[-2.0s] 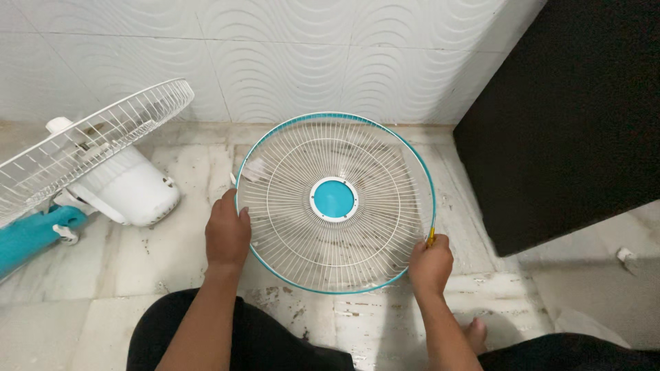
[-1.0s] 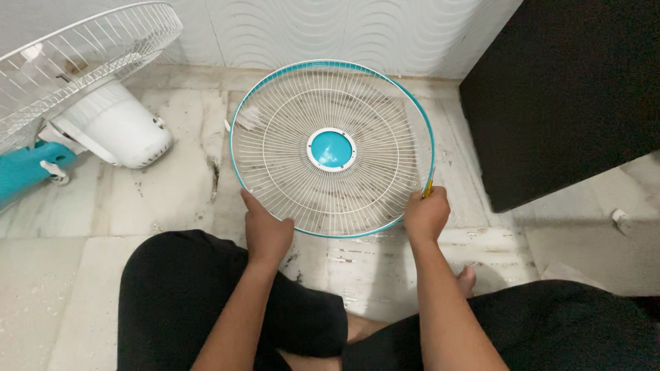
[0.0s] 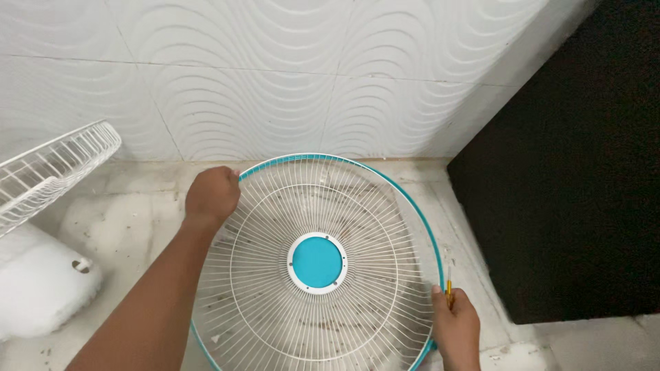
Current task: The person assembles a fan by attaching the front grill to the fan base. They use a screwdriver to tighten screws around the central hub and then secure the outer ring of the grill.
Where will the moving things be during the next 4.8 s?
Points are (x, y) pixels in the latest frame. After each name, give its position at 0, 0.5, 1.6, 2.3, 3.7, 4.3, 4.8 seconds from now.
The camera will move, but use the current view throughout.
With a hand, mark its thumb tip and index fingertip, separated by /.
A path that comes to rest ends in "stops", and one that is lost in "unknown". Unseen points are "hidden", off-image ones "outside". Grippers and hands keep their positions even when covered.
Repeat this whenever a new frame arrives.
white front fan grill with teal rim: (317, 263) (316, 254) (312, 271) (314, 271) (309, 282) stops
small yellow screwdriver: (450, 290) (447, 283) (427, 215) (416, 197) (399, 201) stops
left hand: (237, 172)/(233, 186) (255, 154)/(250, 164) (241, 179)/(242, 177) (244, 183)/(240, 186) (285, 167)/(272, 179) (282, 167)/(269, 180) (290, 172)/(280, 171)
right hand: (436, 287)/(440, 311) (434, 284)/(439, 298) (413, 223)/(421, 231) (405, 200)/(415, 220) (391, 206)/(399, 223) (388, 203)/(399, 225) (387, 209)/(398, 225)

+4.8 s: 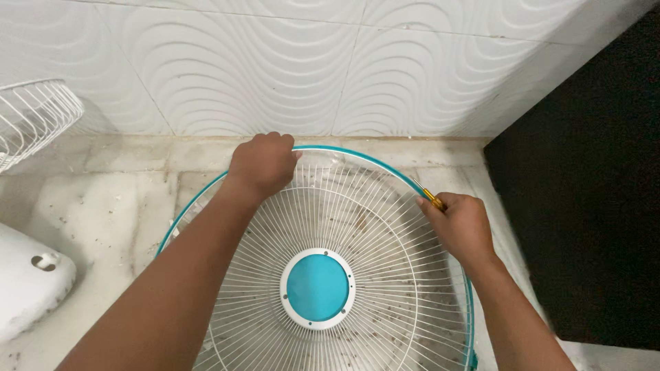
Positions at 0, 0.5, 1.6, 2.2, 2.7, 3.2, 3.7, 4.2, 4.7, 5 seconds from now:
white front fan grill with teal rim: (317, 288) (316, 288) (312, 318) hidden hidden hidden outside outside outside (147, 340)
small yellow screwdriver: (431, 197) (430, 198) (524, 310) hidden hidden outside outside outside (197, 80) (528, 218)
teal and white table fan body: (25, 253) (25, 253) (25, 253) (25, 253) (25, 253) (25, 253) (25, 253) (25, 253) (94, 254) (191, 242)
left hand: (297, 153)/(286, 152) (314, 153)/(303, 150) outside unknown
right hand: (418, 202)/(429, 222) (415, 200)/(431, 222) (505, 324)/(502, 325) unknown

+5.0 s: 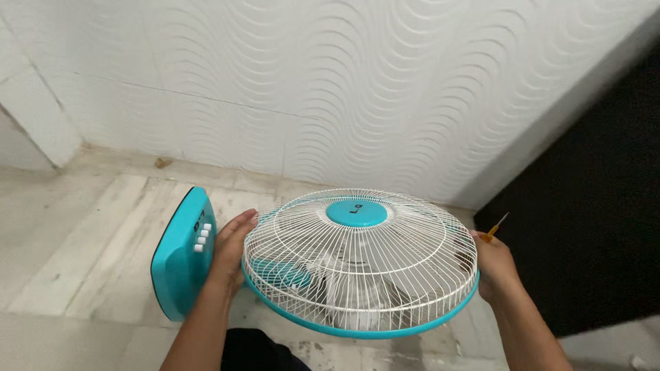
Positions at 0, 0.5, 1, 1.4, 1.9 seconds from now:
white front fan grill with teal rim: (359, 258) (406, 288) (407, 276) stops
small yellow screwdriver: (494, 229) (551, 279) stops
teal and white table fan body: (294, 276) (333, 296) (338, 272) stops
left hand: (254, 221)/(256, 211) (311, 234)/(317, 236) (317, 238)/(306, 217) stops
right hand: (470, 228)/(459, 232) (520, 284)/(509, 288) (524, 276)/(512, 265) (527, 277)/(513, 268) (530, 276)/(515, 270)

